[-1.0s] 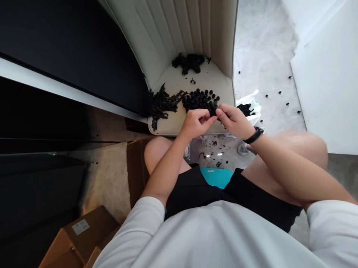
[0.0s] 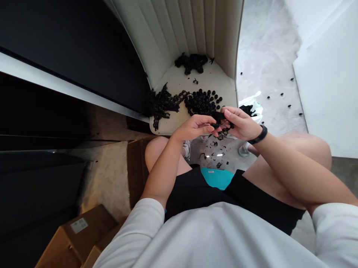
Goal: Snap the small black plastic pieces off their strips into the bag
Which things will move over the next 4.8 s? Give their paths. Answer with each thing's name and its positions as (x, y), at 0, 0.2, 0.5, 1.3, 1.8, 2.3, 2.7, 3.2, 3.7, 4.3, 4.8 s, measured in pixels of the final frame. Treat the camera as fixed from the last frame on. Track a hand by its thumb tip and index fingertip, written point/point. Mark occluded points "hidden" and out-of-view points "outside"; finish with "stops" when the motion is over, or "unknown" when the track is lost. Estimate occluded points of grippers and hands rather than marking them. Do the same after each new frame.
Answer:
black plastic strip: (222, 121) (223, 122) (222, 121) (218, 128) (217, 137) (214, 120) (218, 118) (219, 120) (215, 119) (217, 123) (215, 124)
small black plastic piece: hidden (215, 124) (214, 127) (186, 99) (188, 101) hidden hidden hidden hidden hidden hidden
left hand: (215, 129)/(215, 127) (215, 127)/(216, 125) (213, 129)/(215, 130) (193, 100)/(191, 94) (190, 101)/(192, 98) (205, 103)/(214, 106) (220, 125)/(217, 119) (222, 128)/(215, 123) (221, 126)/(212, 122) (221, 124)/(217, 129) (219, 127)/(217, 128)
right hand: (225, 111)/(227, 121) (228, 110)/(230, 119) (229, 113)/(232, 120) (214, 128)/(230, 132) (211, 136)/(222, 139) (216, 119)/(224, 124) (220, 112)/(224, 116) (222, 107)/(220, 115) (216, 120)/(227, 125) (215, 119)/(223, 129) (218, 120)/(225, 130)

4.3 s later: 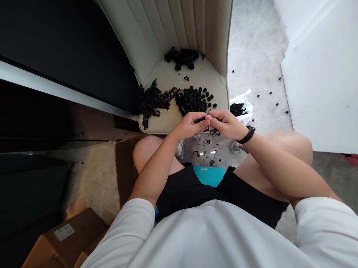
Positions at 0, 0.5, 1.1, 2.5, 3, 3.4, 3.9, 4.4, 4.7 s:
black plastic strip: (207, 121) (206, 122) (207, 117) (218, 129) (216, 130) (215, 118) (213, 120) (213, 120) (213, 114)
small black plastic piece: hidden hidden hidden (196, 125) (178, 104) hidden hidden hidden hidden
left hand: (211, 122)/(208, 127) (209, 125)/(208, 126) (212, 123)/(199, 127) (197, 128)/(199, 128) (179, 107)/(181, 102) (172, 106)/(168, 103) (171, 118)/(167, 112) (185, 106)/(181, 100) (183, 96)/(180, 97)
right hand: (205, 117)/(214, 127) (208, 118)/(215, 128) (206, 115)/(213, 125) (220, 117)/(230, 127) (214, 121)/(229, 129) (207, 117)/(220, 124) (205, 119)/(220, 125) (208, 115)/(220, 125) (207, 111)/(218, 118)

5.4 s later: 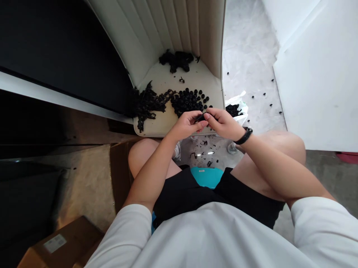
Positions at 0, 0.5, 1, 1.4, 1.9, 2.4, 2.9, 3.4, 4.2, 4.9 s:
black plastic strip: (202, 118) (201, 121) (203, 117) (204, 122) (206, 109) (208, 109) (208, 114) (203, 129) (208, 137) (207, 120)
small black plastic piece: hidden hidden hidden hidden hidden (200, 118) (200, 116) (197, 127) (176, 107) hidden
left hand: (210, 123)/(204, 124) (203, 129)/(200, 125) (206, 120)/(194, 126) (203, 124)/(199, 128) (183, 117)/(179, 115) (203, 123)/(201, 118) (203, 121)/(202, 116) (201, 131)/(197, 130) (178, 112)/(178, 106) (202, 112)/(214, 121)
right hand: (201, 115)/(212, 123) (205, 118)/(211, 126) (203, 114)/(212, 123) (204, 118)/(211, 127) (216, 105)/(219, 116) (206, 111)/(202, 105) (201, 112)/(209, 119) (199, 132)/(211, 136) (197, 137)/(209, 140) (206, 115)/(200, 120)

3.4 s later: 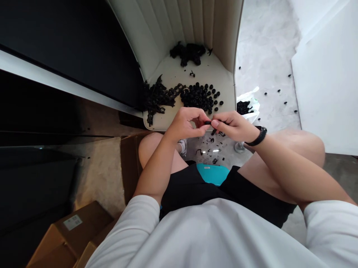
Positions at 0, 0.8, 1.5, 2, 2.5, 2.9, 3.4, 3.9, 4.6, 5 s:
black plastic strip: (214, 125) (218, 133) (219, 116) (226, 105) (150, 67) hidden hidden hidden hidden hidden
black plastic strip: hidden hidden hidden hidden hidden hidden hidden (193, 53) outside (201, 35)
small black plastic piece: (208, 123) (186, 102) hidden hidden hidden hidden hidden hidden hidden hidden
left hand: (211, 126)/(207, 125) (187, 107)/(188, 101) (212, 108)/(225, 117) (206, 104)/(221, 109) (230, 122)/(236, 130) (233, 127)/(231, 134) (223, 156)/(223, 149) (210, 130)/(204, 126) (190, 79)/(193, 88) (207, 102)/(201, 68)
right hand: (210, 127)/(221, 132) (207, 133)/(219, 137) (218, 110)/(211, 116) (220, 105)/(220, 105) (142, 76)/(144, 65) (157, 78)/(154, 70) (219, 96)/(219, 96) (200, 59)/(200, 51) outside outside

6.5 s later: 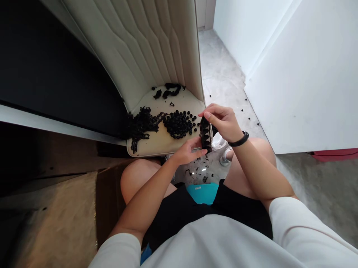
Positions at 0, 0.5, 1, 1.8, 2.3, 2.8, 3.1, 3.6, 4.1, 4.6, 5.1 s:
black plastic strip: (205, 133) (194, 135) (188, 139) (187, 142) (188, 142) (188, 138) (186, 139) (185, 142) (184, 144) (176, 147) (204, 152)
small black plastic piece: hidden hidden hidden hidden hidden hidden hidden hidden hidden (217, 103) (192, 119)
left hand: (208, 151)/(209, 143) (194, 135)/(200, 139) (194, 136)/(191, 142) (190, 134)/(186, 145) (187, 141)/(187, 150) (190, 137)/(186, 144) (186, 133)/(189, 142) (188, 135)/(186, 146) (186, 133)/(184, 146) (169, 128)/(174, 142) (200, 155)/(210, 147)
right hand: (204, 113)/(202, 117) (193, 123)/(197, 127) (190, 133)/(196, 134) (188, 133)/(191, 136) (191, 137)/(192, 139) (188, 142)/(191, 137) (190, 133)/(189, 133) (188, 141)/(185, 134) (186, 143)/(192, 141) (216, 106)/(217, 106) (194, 122)/(190, 119)

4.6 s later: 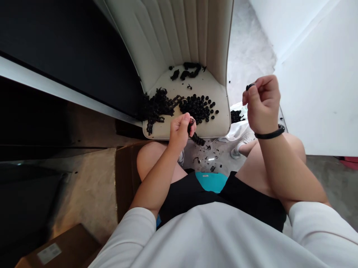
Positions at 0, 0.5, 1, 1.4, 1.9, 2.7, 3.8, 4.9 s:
black plastic strip: (194, 134) (220, 143) (214, 128) (210, 129) (208, 127) (207, 128) (209, 127) (222, 120)
small black plastic piece: (249, 87) (211, 106) hidden hidden hidden hidden hidden hidden
left hand: (190, 112)/(192, 129) (216, 145)/(227, 138) (220, 131)/(217, 120) (218, 131)/(214, 112) (215, 130)/(210, 120) (213, 126)/(208, 132) (204, 124)/(199, 136) (190, 98)/(188, 95)
right hand: (249, 90)/(248, 91) (213, 109)/(208, 105) (219, 92)/(219, 103) (207, 125)/(215, 129) (207, 120)/(218, 130) (212, 115)/(214, 130) (217, 113)/(217, 125) (232, 108)/(235, 123)

